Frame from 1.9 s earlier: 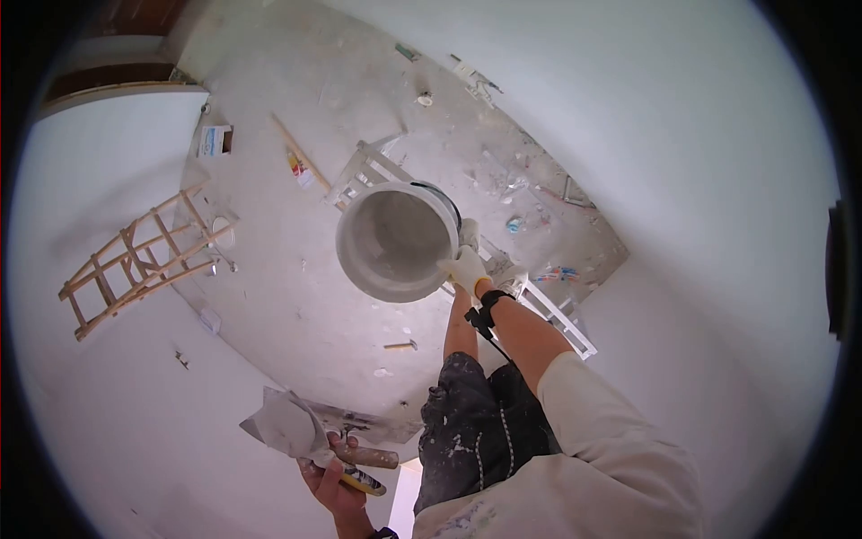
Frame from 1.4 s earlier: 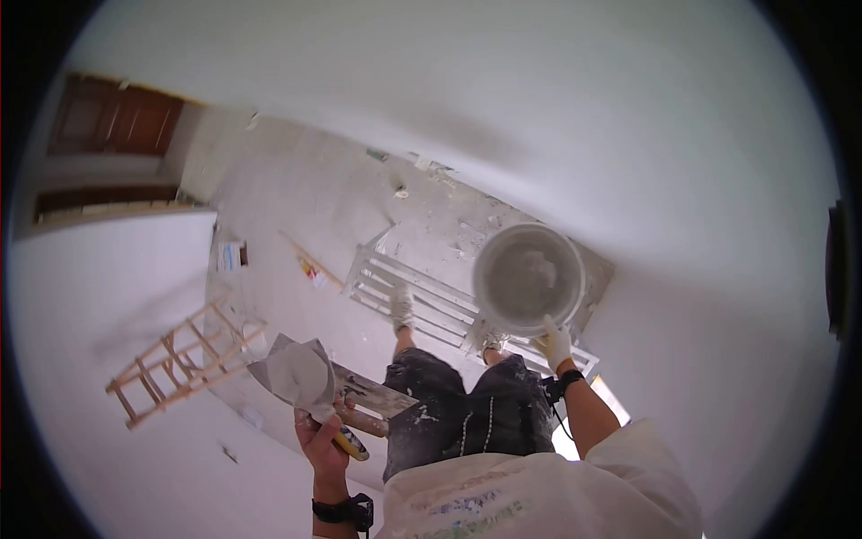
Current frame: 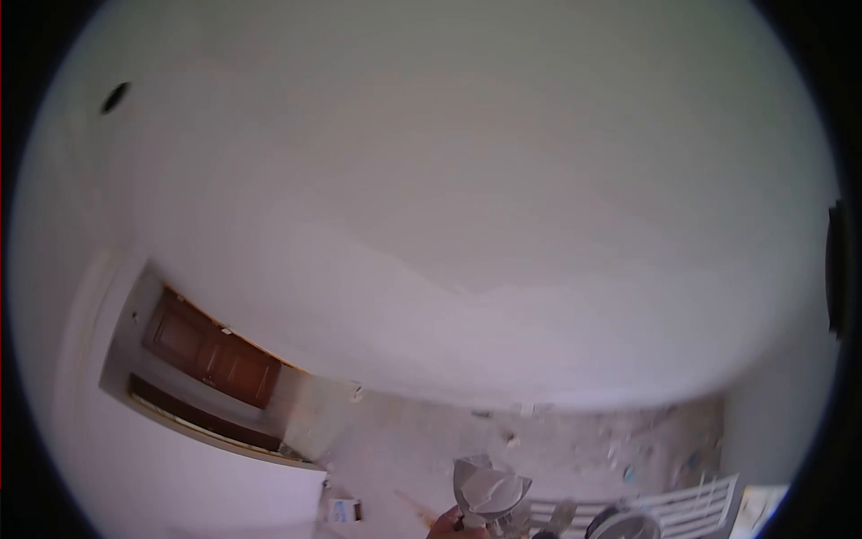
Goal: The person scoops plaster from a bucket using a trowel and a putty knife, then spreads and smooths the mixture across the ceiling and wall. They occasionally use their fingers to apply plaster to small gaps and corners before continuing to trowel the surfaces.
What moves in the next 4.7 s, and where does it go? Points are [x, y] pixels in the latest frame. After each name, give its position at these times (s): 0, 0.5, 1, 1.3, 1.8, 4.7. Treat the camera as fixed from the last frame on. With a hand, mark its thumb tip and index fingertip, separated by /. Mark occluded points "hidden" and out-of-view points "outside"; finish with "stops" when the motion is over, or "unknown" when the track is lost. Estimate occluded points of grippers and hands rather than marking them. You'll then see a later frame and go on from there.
yellow-handled putty knife: [488, 495] [425, 463] [321, 390] [274, 372] [152, 311] hidden
rectangular steel plastering trowel: [474, 485] [399, 455] [290, 390] [423, 343] [239, 385] hidden

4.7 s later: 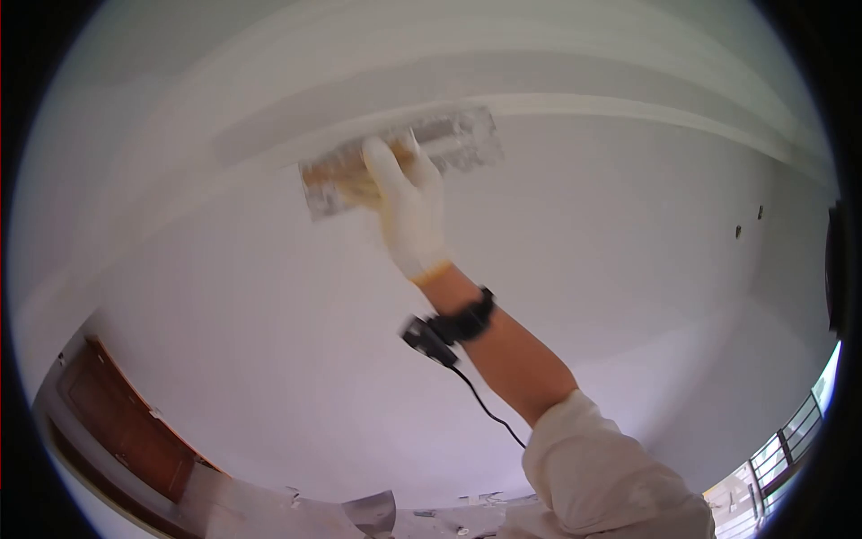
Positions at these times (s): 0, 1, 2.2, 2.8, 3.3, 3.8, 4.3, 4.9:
yellow-handled putty knife: hidden [443, 458] [424, 436] [386, 424] [331, 395] [298, 375] [330, 344] [324, 352]
rectangular steel plastering trowel: hidden [484, 284] [345, 161] [346, 143] [356, 143] [352, 373] [425, 350] [331, 371]

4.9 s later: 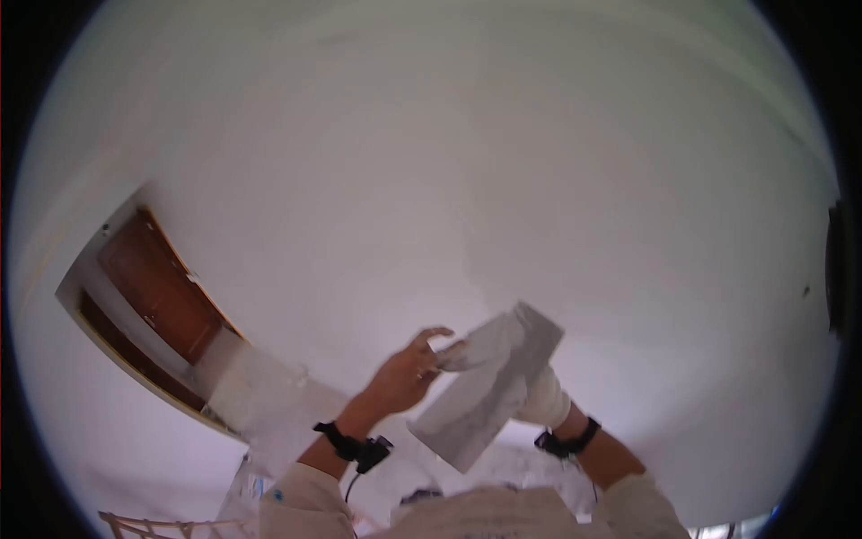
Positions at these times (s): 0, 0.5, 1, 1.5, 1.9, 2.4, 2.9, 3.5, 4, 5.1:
yellow-handled putty knife: [474, 350] [363, 270] [378, 289] [371, 285] [369, 284] [405, 486] [324, 457] [283, 455] [293, 456] [336, 444]
rectangular steel plastering trowel: [488, 388] [485, 304] [520, 242] [541, 213] [484, 424] [429, 488] [495, 283] [306, 244] [383, 434] [335, 491]
left hand: [435, 373]/[455, 348] [377, 300]/[375, 292] [395, 309]/[387, 298] [391, 309]/[386, 297] [384, 308]/[377, 298] [375, 489]/[396, 488] [313, 480]/[326, 468] [273, 470]/[276, 466] [278, 474]/[291, 464] [311, 449]/[314, 445]
right hand: [495, 383]/[491, 362] [487, 335]/[488, 317] [508, 279]/[512, 256] [532, 269]/[534, 243] [490, 484]/[483, 472] [469, 507]/[462, 505] [466, 337]/[463, 296] [313, 285]/[301, 259] [392, 458]/[397, 447] [342, 499]/[340, 485]

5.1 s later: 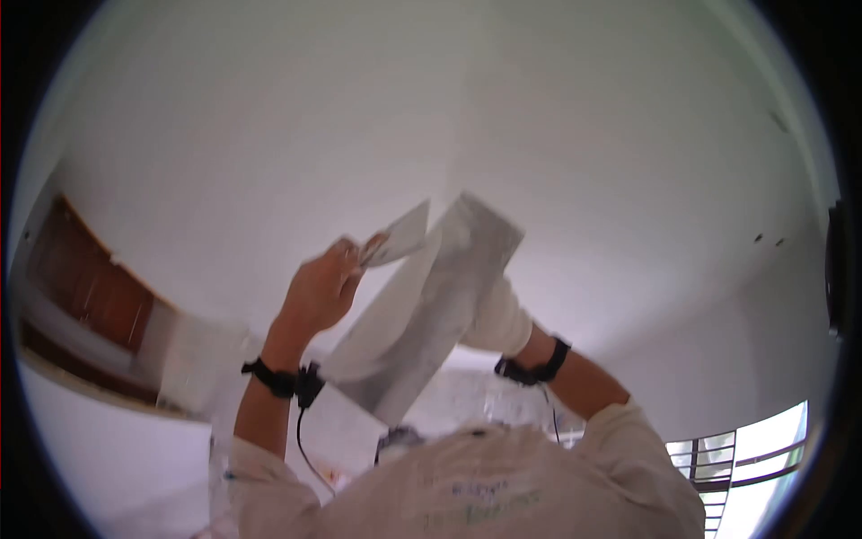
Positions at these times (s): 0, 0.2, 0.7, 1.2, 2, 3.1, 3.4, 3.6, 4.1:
yellow-handled putty knife: [393, 240] [370, 177] [336, 97] [339, 102] [339, 107] [334, 126] [334, 127] [339, 130] [385, 191]
rectangular steel plastering trowel: [424, 307] [469, 223] outside outside outside outside outside outside [420, 81]
left hand: [356, 271]/[359, 263] [357, 204]/[358, 177] [349, 117]/[340, 117] [352, 122]/[339, 122] [348, 125]/[335, 120] [341, 146]/[325, 141] [341, 146]/[328, 142] [344, 150]/[333, 147] [344, 218]/[357, 217]
right hand: [436, 320]/[431, 285] [474, 224]/[475, 173] outside outside [348, 6]/outside [290, 1]/outside outside [324, 7]/outside [461, 83]/[445, 86]

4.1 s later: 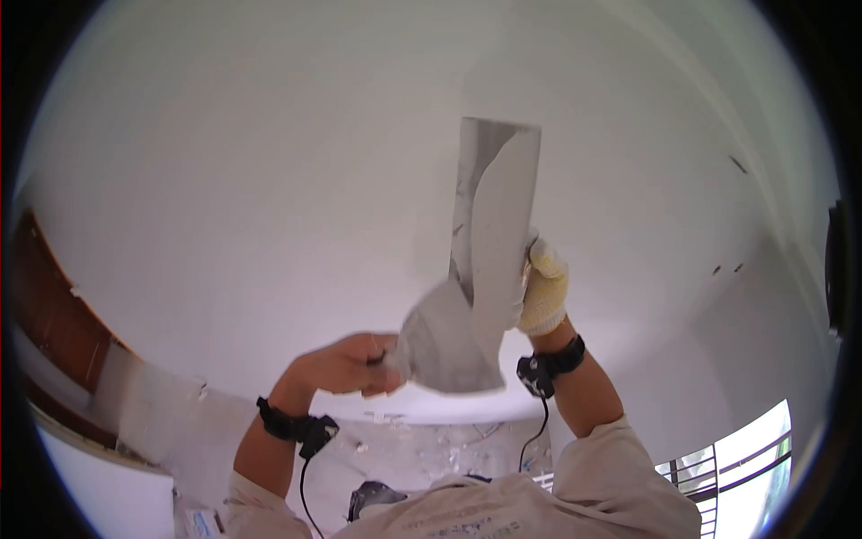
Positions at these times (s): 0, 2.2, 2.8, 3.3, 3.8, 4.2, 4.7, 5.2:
yellow-handled putty knife: [439, 348] [561, 424] [447, 364] [521, 389] [565, 401] [654, 274] [596, 386] [584, 408]
rectangular steel plastering trowel: [493, 222] [626, 235] [685, 90] [654, 80] [615, 70] [660, 250] [683, 145] [715, 105]
left hand: [399, 382]/[407, 373] [575, 456]/[558, 439] [468, 413]/[461, 396] unknown
right hand: [543, 241]/[526, 242] [643, 229]/[626, 226] [696, 115]/[682, 98] unknown

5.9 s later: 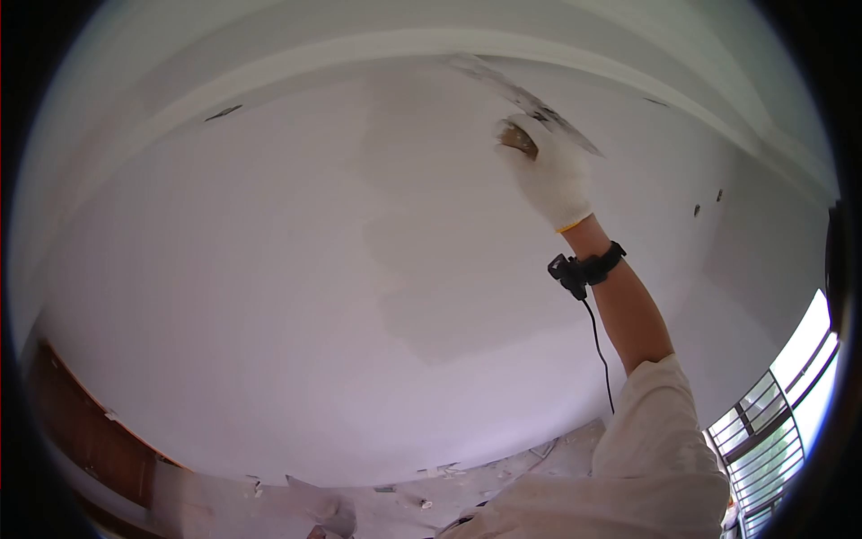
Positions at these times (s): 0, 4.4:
yellow-handled putty knife: [327, 509] [225, 423]
rectangular steel plastering trowel: [528, 104] [349, 93]
left hand: outside [220, 443]/[224, 450]
right hand: [509, 142]/[513, 126] [336, 128]/[343, 106]

